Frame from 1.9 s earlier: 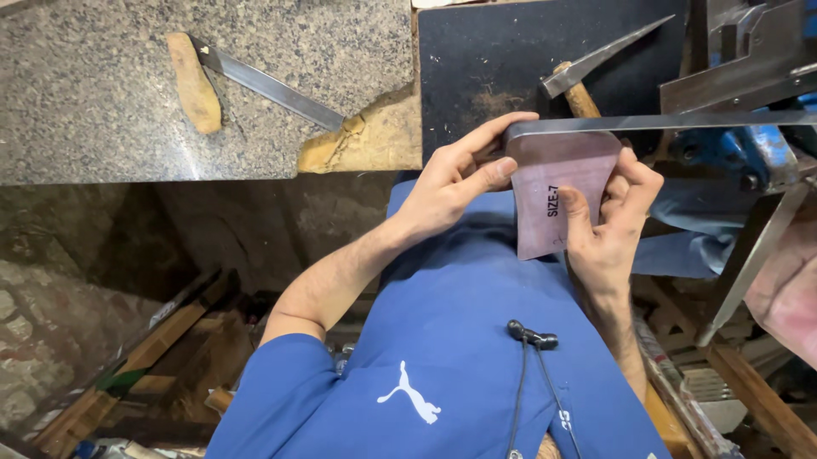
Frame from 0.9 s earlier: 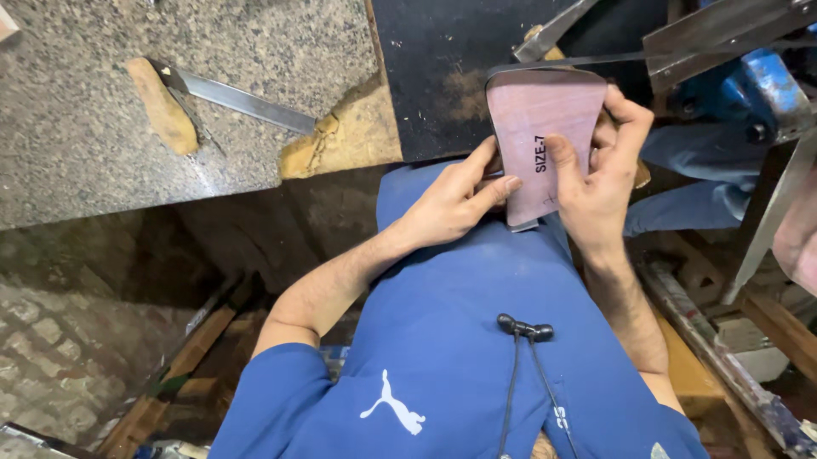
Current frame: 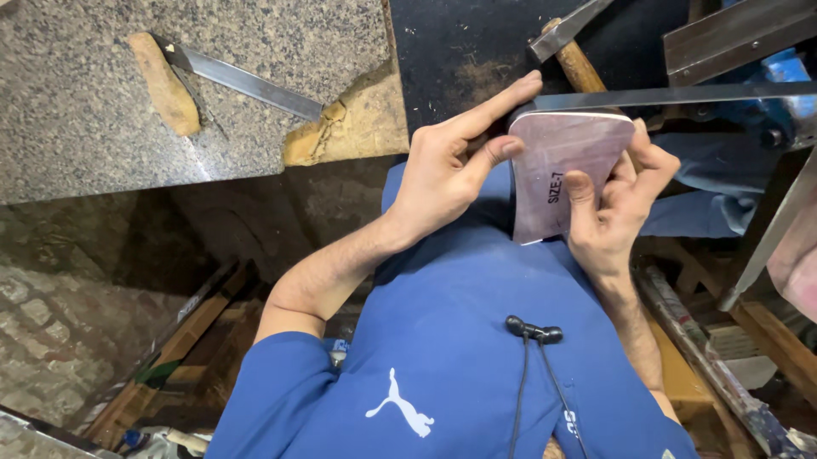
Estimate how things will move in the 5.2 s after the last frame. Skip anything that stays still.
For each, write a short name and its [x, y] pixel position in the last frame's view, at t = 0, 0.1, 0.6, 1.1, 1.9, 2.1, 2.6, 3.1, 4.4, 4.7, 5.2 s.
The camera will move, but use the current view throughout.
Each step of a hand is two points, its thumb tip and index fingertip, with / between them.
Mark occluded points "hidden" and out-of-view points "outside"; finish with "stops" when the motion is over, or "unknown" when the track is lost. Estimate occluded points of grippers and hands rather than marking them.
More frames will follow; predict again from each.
pink size-7 template with printed cardboard back: [564, 168] [566, 169] [563, 167] [572, 156] [800, 242] [699, 178] [694, 171] [665, 172] [659, 128] [667, 105] [658, 42]
bent steel strip: [544, 102] [546, 101] [535, 101] [534, 80] [652, 182] [611, 147] [616, 198] [586, 193] [568, 169] [559, 153] [535, 93]
left hand: [511, 143]/[528, 82] [519, 139]/[532, 81] [500, 150]/[508, 69] [524, 153]/[528, 56] [573, 167]/[581, 121] [567, 188]/[592, 130] [598, 215]/[659, 134] [570, 215]/[625, 132] [570, 199]/[599, 92] [556, 170]/[573, 94] [552, 143]/[548, 117]
right hand: [569, 175]/[628, 144] [568, 176]/[630, 143] [566, 176]/[624, 139] [584, 157]/[642, 102] [668, 204]/[738, 168] [652, 203]/[728, 139] [667, 201]/[691, 159] [649, 201]/[666, 160] [661, 156]/[666, 102] [676, 135]/[672, 79] [673, 68]/[653, 29]

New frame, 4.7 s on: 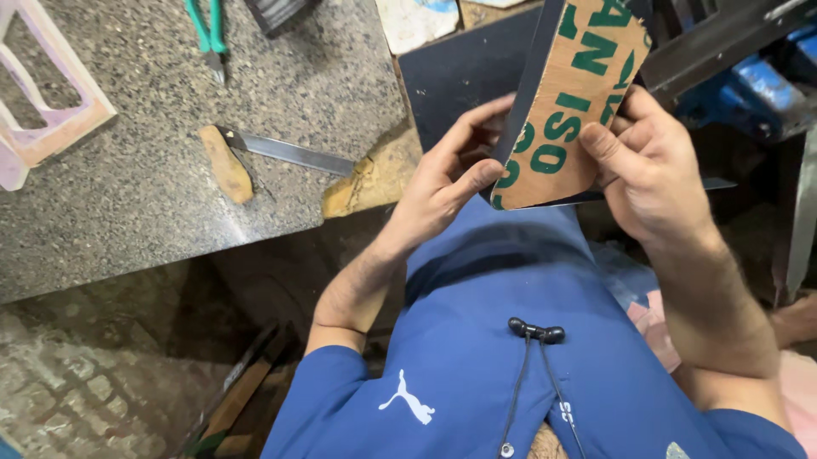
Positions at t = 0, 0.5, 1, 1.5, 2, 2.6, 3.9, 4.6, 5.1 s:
pink size-7 template with printed cardboard back: [569, 102] [552, 58] [488, 130] [485, 71] stops
bent steel strip: [500, 156] [477, 113] [485, 83] [621, 10] outside outside hidden [677, 138] [508, 84]
metal bender lever: [799, 223] [799, 223] [799, 223] [799, 223] [755, 219] [772, 235] [792, 225] [814, 218] outside
left hand: [497, 168]/[505, 108] [501, 152]/[492, 130] [465, 119]/[464, 84] [588, 57]/[615, 16] outside outside unknown
right hand: [595, 127]/[587, 86] [582, 77]/[563, 51] [498, 92]/[497, 73] [769, 218]/outside [744, 257]/[768, 271] [798, 300]/[813, 299] [805, 278]/outside outside [515, 134]/[512, 118]

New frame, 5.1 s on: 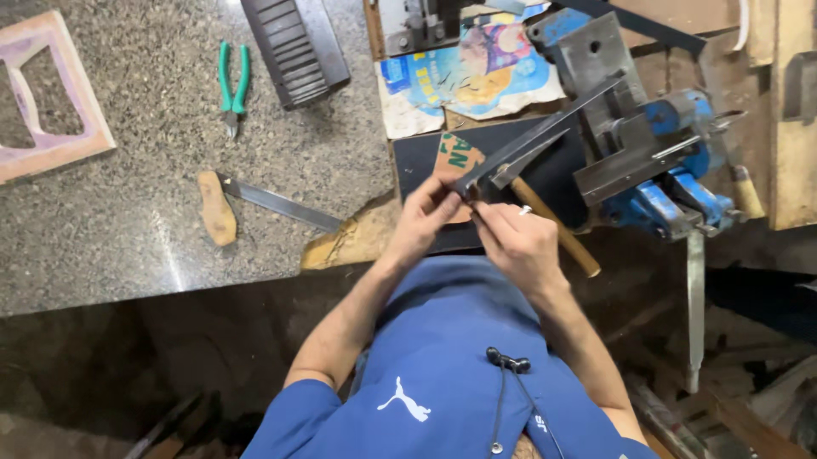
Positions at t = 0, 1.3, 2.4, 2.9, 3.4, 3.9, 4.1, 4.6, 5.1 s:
pink size-7 template with printed cardboard back: [457, 168] [473, 173] [445, 182] [448, 172] [489, 193] [488, 228] [492, 250] [481, 269] [464, 261]
bent steel strip: [472, 182] [347, 156] [329, 155] [335, 151] [376, 158] [440, 191] [446, 219] [437, 230] [426, 227]
left hand: [462, 192]/[466, 179] [344, 174]/[347, 161] [325, 176]/[333, 161] [340, 175]/[333, 161] [381, 183]/[375, 162] [428, 211]/[436, 199] [433, 237]/[446, 219] [423, 236]/[445, 215] [421, 247]/[434, 218]
right hand: [476, 218]/[475, 206] [483, 163]/[489, 131] [451, 157]/[454, 115] [436, 193]/[470, 120] [501, 187]/[521, 133] [500, 222]/[526, 192] [505, 247]/[535, 219] [496, 267]/[526, 239] [478, 258]/[499, 237]

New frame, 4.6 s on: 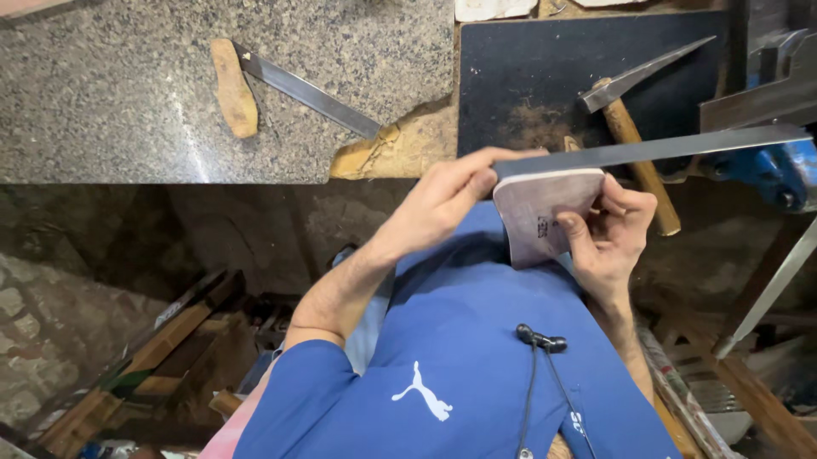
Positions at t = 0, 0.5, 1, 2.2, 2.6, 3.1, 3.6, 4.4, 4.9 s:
pink size-7 template with printed cardboard back: [543, 214] [525, 204] [521, 196] [531, 209] [534, 210] [536, 208] [541, 198] [535, 185] [570, 107]
bent steel strip: [513, 167] [498, 161] [490, 146] [503, 162] [500, 165] [489, 166] [498, 149] [482, 158] [449, 131]
left hand: [495, 173]/[525, 148] [489, 185]/[509, 150] [479, 165]/[506, 133] [489, 192]/[515, 134] [479, 181]/[511, 119] [472, 196]/[506, 144] [480, 174]/[489, 160] [461, 175]/[484, 153] [438, 160]/[446, 138]
right hand: [563, 216]/[609, 188] [545, 202]/[576, 180] [535, 189]/[565, 167] [539, 214]/[580, 185] [541, 217]/[583, 186] [514, 238]/[578, 183] [527, 219]/[584, 175] [500, 215]/[584, 152] [550, 118]/[603, 73]

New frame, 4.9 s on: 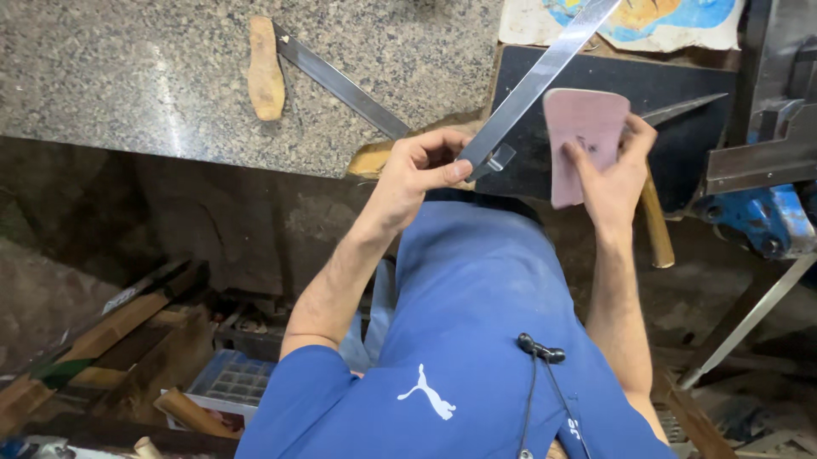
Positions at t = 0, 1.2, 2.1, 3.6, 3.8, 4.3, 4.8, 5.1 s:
pink size-7 template with printed cardboard back: [582, 140] [556, 143] stops
bent steel strip: [483, 145] [790, 105] [791, 45] [804, 52] outside outside outside [692, 192]
metal bender lever: [748, 321] [748, 321] [680, 313] [687, 315] [691, 311] [700, 312] [736, 330] [736, 330]
left hand: [470, 172]/[477, 152] [679, 146]/[773, 112] [715, 68]/[812, 41] [771, 56]/outside [800, 56]/outside outside [798, 165]/outside [717, 122]/[781, 86]
right hand: [568, 147]/[622, 114] [742, 313]/[782, 316] [683, 357]/[688, 371] [689, 357]/[696, 371] [692, 355]/[698, 370] [690, 354]/[698, 369] outside [714, 238]/[709, 224]

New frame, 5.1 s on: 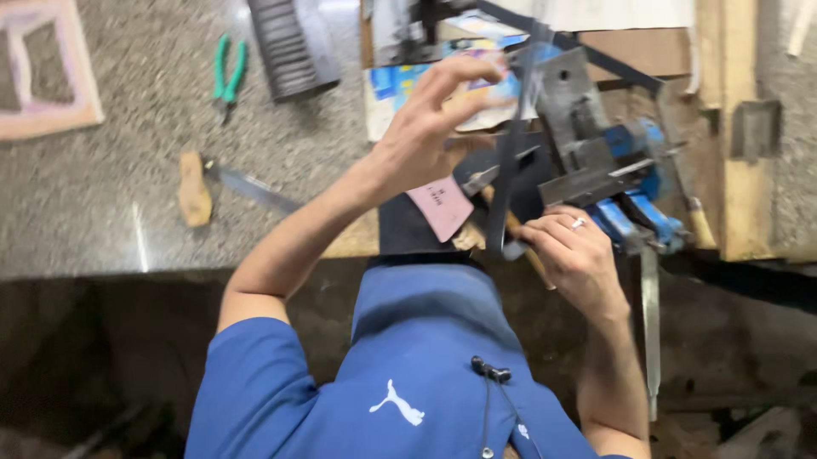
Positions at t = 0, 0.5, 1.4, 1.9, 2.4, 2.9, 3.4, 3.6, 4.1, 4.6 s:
pink size-7 template with printed cardboard back: [438, 204] [438, 204] [367, 234] [352, 264] [329, 244] [349, 237] [391, 258] [391, 254] [386, 260] [390, 247]
bent steel strip: [500, 204] [363, 175] [331, 197] [341, 209] [341, 201] [336, 192] [349, 219] [351, 225] [348, 235] [350, 227]
left hand: [475, 149]/[488, 118] [347, 177]/[363, 183] [306, 196]/[343, 199] [322, 216]/[342, 201] [322, 205]/[347, 194] [322, 204]/[348, 172] [340, 244]/[339, 166] [352, 249]/[359, 186] [347, 260]/[351, 206] [340, 248]/[352, 219]
right hand: [532, 235]/[518, 223] [404, 210]/[414, 195] [378, 231]/[397, 197] [365, 266]/[372, 232] [326, 285]/[349, 206] [364, 266]/[354, 205] [402, 285]/[375, 237] [397, 278]/[373, 229] [392, 279]/[367, 235] [402, 286]/[399, 232]

